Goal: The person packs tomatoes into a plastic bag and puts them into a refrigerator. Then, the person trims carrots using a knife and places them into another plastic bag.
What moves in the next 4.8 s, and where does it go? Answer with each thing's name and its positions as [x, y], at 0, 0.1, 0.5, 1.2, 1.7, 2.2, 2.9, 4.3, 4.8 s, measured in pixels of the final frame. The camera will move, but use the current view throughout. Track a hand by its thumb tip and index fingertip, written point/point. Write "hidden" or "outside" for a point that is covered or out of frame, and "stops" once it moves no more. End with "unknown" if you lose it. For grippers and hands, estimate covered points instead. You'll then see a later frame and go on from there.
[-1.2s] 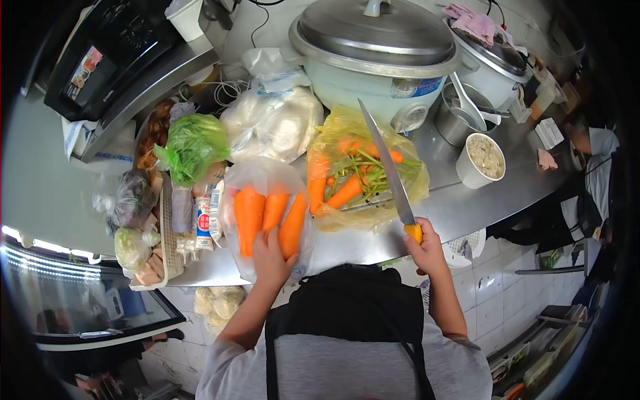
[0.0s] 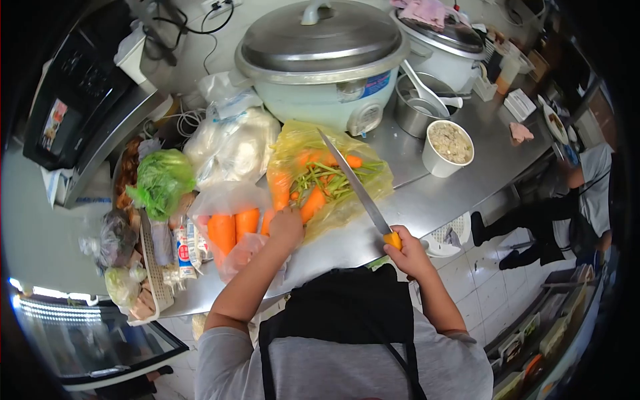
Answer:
long knife with yellow handle: [362, 192] [366, 194] [354, 195] [361, 195] [329, 190] [311, 150] [311, 193] [321, 180] [331, 182]
thick orange carrot: [313, 203] [313, 203] [313, 203] [314, 187] [302, 206] [304, 207] [296, 209] [235, 225] [256, 212]
left hand: [301, 224]/[292, 213] [301, 222]/[292, 212] [284, 175]/[276, 177] [311, 213]/[295, 194] [301, 229]/[283, 213] [303, 229]/[285, 211] [293, 232]/[277, 209] [235, 247]/[219, 237] [275, 259]/[268, 242]
right hand: [386, 247]/[390, 231] [390, 249]/[394, 232] [384, 250]/[388, 233] [386, 251]/[391, 234] [359, 232]/[363, 216] [355, 227]/[358, 205] [342, 234]/[347, 218] [351, 229]/[354, 214] [358, 234]/[362, 221]

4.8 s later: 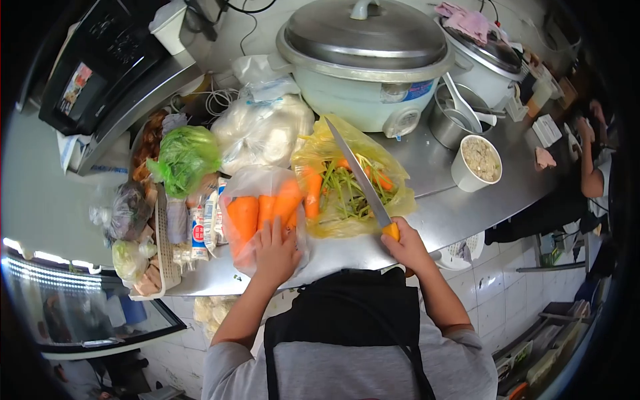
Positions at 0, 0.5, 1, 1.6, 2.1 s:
long knife with yellow handle: [364, 181] [373, 176] [373, 186] [354, 197] [366, 166]
thick orange carrot: [286, 202] [306, 188] stops
thick orange carrot: [312, 192] [312, 192] [311, 176] [301, 199] [315, 194]
left hand: [296, 252]/[292, 233] [284, 241]/[280, 239] [317, 190]/[313, 189] [314, 189]/[314, 188] [308, 220]/[305, 182]
right hand: [384, 237]/[389, 225] [391, 233]/[395, 221] [393, 243]/[398, 228] [387, 249]/[391, 234] [389, 220]/[397, 206]

